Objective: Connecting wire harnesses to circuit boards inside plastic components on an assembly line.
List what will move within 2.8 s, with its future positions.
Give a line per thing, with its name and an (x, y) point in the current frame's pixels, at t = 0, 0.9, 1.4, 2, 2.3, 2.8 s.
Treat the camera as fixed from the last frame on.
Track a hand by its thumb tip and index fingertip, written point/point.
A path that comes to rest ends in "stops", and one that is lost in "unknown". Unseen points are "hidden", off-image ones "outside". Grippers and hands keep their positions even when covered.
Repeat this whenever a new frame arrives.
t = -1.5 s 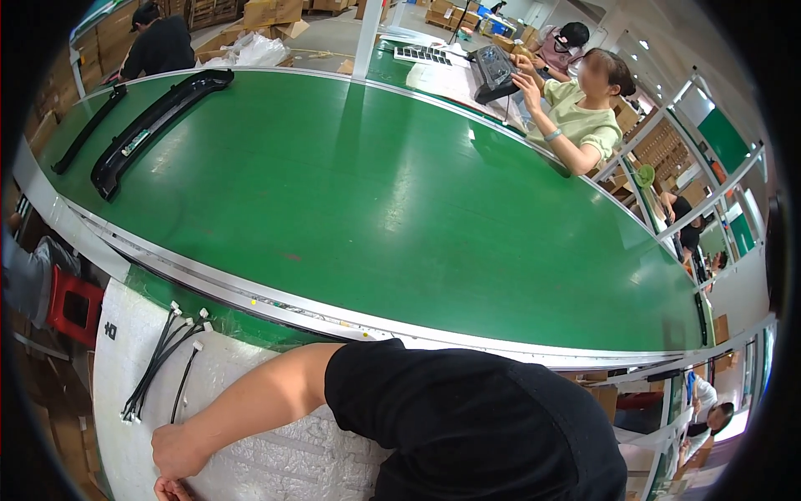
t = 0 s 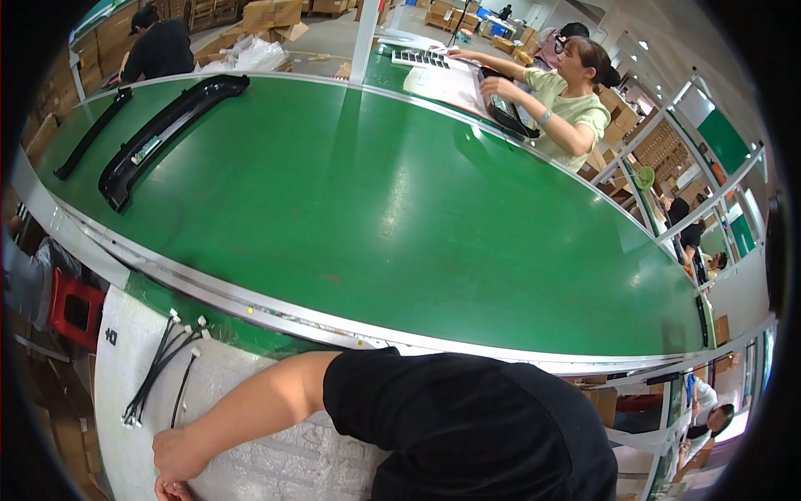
black wire harness with white connectors: (183, 390) (207, 203) (168, 176) (361, 166) (389, 362) (278, 364)
black plastic housing with green circuit board: (161, 132) (161, 132) (177, 130) (245, 194) outside outside
left hand: (171, 480)/(168, 475) (180, 473)/(174, 469) (184, 475)/(179, 472) (160, 456)/(137, 445) outside (340, 493)/(331, 500)
right hand: (184, 474)/(181, 469) (157, 250)/(155, 250) (130, 200)/(132, 197) (302, 296)/(310, 257) (419, 445)/(437, 433) (268, 431)/(244, 428)

